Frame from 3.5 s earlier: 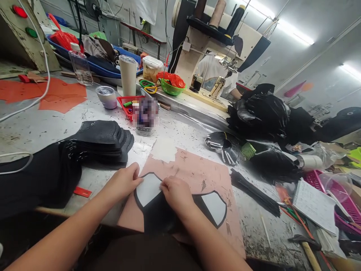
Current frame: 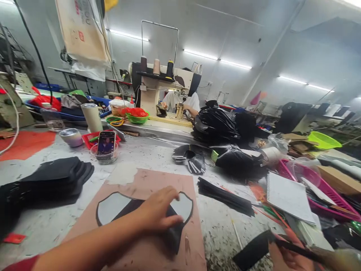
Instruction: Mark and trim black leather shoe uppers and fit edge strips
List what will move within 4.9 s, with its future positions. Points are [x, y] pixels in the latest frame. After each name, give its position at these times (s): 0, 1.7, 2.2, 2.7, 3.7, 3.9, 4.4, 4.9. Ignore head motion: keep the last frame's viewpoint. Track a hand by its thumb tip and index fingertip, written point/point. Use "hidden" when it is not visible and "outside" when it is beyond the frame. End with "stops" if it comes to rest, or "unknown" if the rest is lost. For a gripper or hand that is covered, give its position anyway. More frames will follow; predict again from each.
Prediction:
black leather shoe upper: [144, 211] [149, 198] [147, 206] [149, 207] [147, 204] stops
black zipper strip: [265, 242] [138, 244] [128, 249] [128, 248] [141, 245] [142, 245] [143, 242] [146, 243]
left hand: [180, 218]/[180, 203] [123, 210]/[127, 210] [97, 258]/[109, 258] [98, 259]/[108, 261] [128, 270]/[130, 238] [131, 270]/[131, 237] outside/[138, 236] [137, 270]/[140, 237]
right hand: [268, 238]/[277, 236] [141, 212]/[136, 226] [132, 231]/[132, 233] unknown

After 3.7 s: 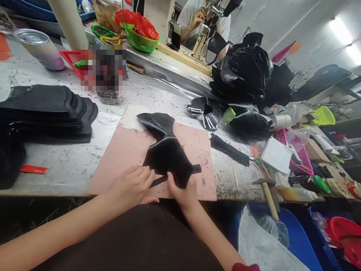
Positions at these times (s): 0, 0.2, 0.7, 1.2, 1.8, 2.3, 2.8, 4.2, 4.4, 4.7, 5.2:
black leather shoe upper: [165, 149] [165, 149] [167, 149] [166, 148] [167, 147] [168, 150] [171, 150] [169, 149] [169, 150] [170, 150] [173, 151]
black zipper strip: [162, 179] [164, 179] [165, 177] [167, 178] [170, 178] [168, 179] [161, 179] [152, 170] [156, 171] [153, 169] [155, 173]
left hand: [157, 195]/[152, 174] [159, 195]/[154, 174] [163, 199]/[160, 173] [165, 195]/[162, 174] [170, 203]/[170, 176] [169, 192]/[165, 186] [171, 175]/[168, 173] [172, 175]/[165, 186] [177, 178]/[170, 178] [176, 177]/[168, 178] unknown
right hand: [171, 173]/[172, 168] [172, 175]/[172, 170] [171, 175]/[171, 173] [175, 170]/[176, 169] [174, 172]/[176, 164] [184, 172]/[185, 171] [182, 180]/[181, 174] [182, 181]/[181, 182] [182, 181]/[181, 183] [184, 181]/[183, 177] [184, 184]/[181, 181]

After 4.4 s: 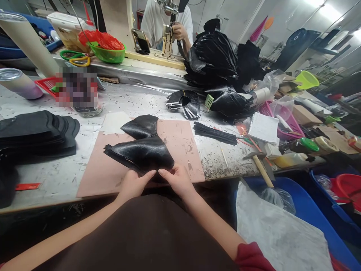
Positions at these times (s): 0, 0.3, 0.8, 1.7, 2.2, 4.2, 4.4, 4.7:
black leather shoe upper: [144, 146] [145, 146] [145, 146] [145, 146] [144, 147] [156, 145] stops
black zipper strip: [135, 166] [132, 165] [132, 168] [136, 168] [136, 169] [160, 171] stops
white marking pen: [225, 157] [225, 157] [225, 157] [225, 157] [225, 157] [221, 151] [191, 167] [184, 174]
right hand: [159, 170]/[160, 172] [160, 169]/[162, 167] [159, 171]/[160, 170] [157, 171]/[160, 173] [158, 171]/[162, 171] [214, 155]/[214, 153] [194, 163]/[192, 165] [182, 172]/[178, 175]

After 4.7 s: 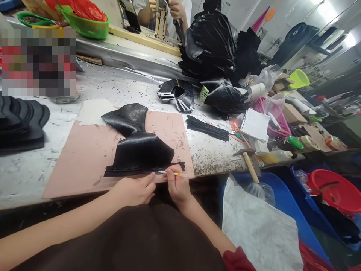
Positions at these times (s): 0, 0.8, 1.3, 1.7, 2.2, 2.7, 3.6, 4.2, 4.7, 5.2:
black leather shoe upper: [138, 141] [138, 141] [138, 141] [138, 141] [138, 141] [138, 141] [129, 149] [104, 164] [130, 162] [111, 199]
black zipper strip: [144, 170] [144, 170] [144, 170] [144, 170] [144, 170] [147, 173] [121, 176] [93, 179] outside [131, 146]
white marking pen: [171, 173] [171, 175] [171, 174] [171, 173] [172, 173] [202, 156] [221, 163] stops
left hand: [149, 191]/[147, 187] [148, 191]/[147, 191] [149, 192]/[147, 193] [149, 193]/[145, 194] [148, 193]/[145, 192] [151, 188]/[148, 188] [126, 172]/[126, 166] [80, 177]/[86, 175] unknown
right hand: [169, 171]/[165, 174] [168, 172]/[164, 176] [167, 172]/[164, 176] [168, 171]/[164, 175] [169, 172]/[165, 178] [199, 160]/[196, 155] [181, 161]/[181, 165] [126, 165]/[122, 175] [107, 138]/[103, 141] [112, 183]/[108, 187]

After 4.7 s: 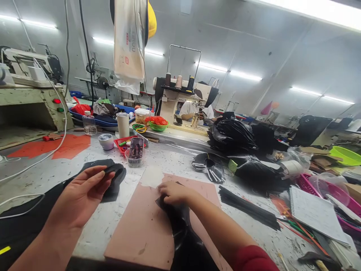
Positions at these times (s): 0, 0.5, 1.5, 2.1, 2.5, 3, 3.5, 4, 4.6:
black leather shoe upper: [180, 226] [182, 262] outside outside outside outside outside stops
black zipper strip: [113, 169] [192, 211] [216, 223] [218, 225] [219, 226] [217, 228] [215, 238] [216, 240] [217, 244]
left hand: [107, 175]/[102, 168] [183, 225]/[181, 220] [220, 244]/[213, 240] [223, 246]/[217, 241] [222, 249]/[216, 243] [214, 250]/[211, 239] [212, 248]/[207, 248] [209, 252]/[210, 256] [218, 253]/[213, 256]
right hand: [167, 196]/[163, 198] [178, 245]/[174, 248] [223, 253]/[224, 258] [223, 249]/[229, 258] [223, 250]/[228, 259] [221, 252]/[227, 260] [221, 249]/[227, 258] [222, 256]/[226, 260] [224, 249]/[225, 254]

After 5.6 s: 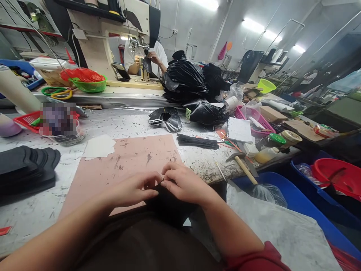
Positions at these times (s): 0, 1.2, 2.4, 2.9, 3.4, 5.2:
black leather shoe upper: [168, 205] [166, 204] [163, 205] [161, 207] [157, 206] [111, 106]
left hand: [159, 191]/[159, 190] [158, 187]/[161, 185] [162, 184]/[158, 188] [161, 187]/[160, 186] [158, 185]/[160, 184] unknown
right hand: [162, 183]/[166, 189] [167, 188]/[170, 191] [169, 186]/[173, 187] [167, 183]/[170, 185] [164, 183]/[167, 185] [108, 153]/[101, 144]

